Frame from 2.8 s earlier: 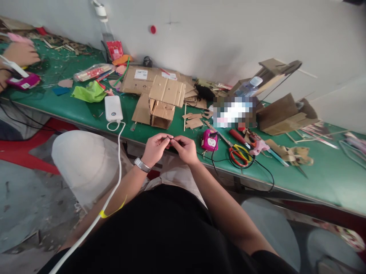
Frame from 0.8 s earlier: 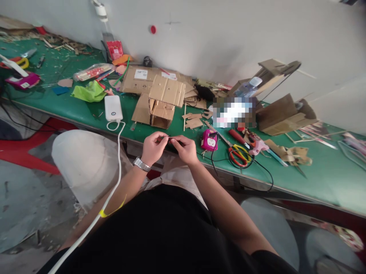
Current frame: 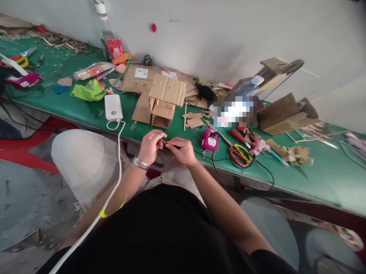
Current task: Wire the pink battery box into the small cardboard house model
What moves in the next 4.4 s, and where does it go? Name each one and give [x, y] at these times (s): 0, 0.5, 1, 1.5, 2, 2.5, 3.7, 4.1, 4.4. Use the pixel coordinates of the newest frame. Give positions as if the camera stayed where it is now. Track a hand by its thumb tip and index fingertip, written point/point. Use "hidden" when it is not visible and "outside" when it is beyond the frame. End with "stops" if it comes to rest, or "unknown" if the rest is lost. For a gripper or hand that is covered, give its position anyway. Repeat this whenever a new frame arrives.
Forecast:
small brown cardboard strip: [165, 143] [171, 138] stops
left hand: [164, 133]/[163, 135] [169, 137]/[167, 139] [172, 142]/[171, 146] [173, 142]/[170, 148] [174, 144]/[171, 149] [173, 142]/[169, 147] stops
right hand: [166, 145]/[163, 144] [173, 138]/[170, 138] [172, 140]/[171, 139] [173, 141]/[171, 140] stops

